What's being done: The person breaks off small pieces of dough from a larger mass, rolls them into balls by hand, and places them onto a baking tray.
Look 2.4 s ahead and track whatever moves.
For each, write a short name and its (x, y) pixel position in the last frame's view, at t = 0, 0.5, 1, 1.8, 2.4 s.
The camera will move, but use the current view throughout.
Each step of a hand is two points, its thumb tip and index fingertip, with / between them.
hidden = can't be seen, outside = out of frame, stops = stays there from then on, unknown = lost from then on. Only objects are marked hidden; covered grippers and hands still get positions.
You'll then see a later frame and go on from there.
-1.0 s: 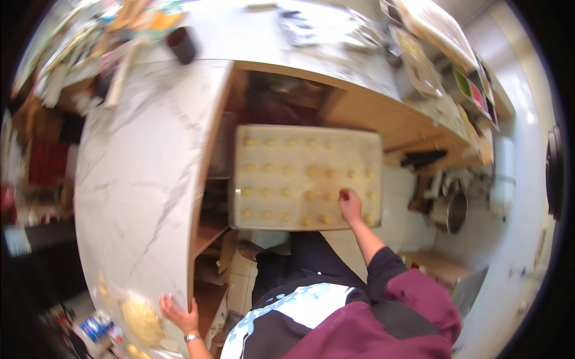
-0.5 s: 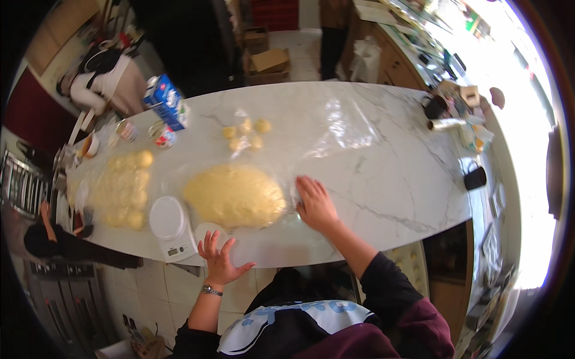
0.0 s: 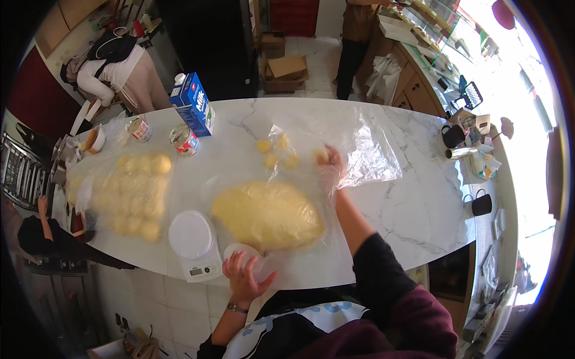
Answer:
small yellow dough ball: (320, 157) hidden hidden hidden (380, 240)
small yellow dough ball: (263, 145) (263, 145) (260, 147) (334, 238) (331, 260)
left hand: (273, 274)/(252, 259) (275, 256)/(267, 242) (263, 150)/(260, 139) (331, 236)/(336, 229) (329, 271)/(336, 250)
right hand: (319, 162)/(324, 150) (364, 219)/(371, 216) (357, 236)/(364, 235) (366, 234)/(372, 232) (375, 251)/(392, 229)

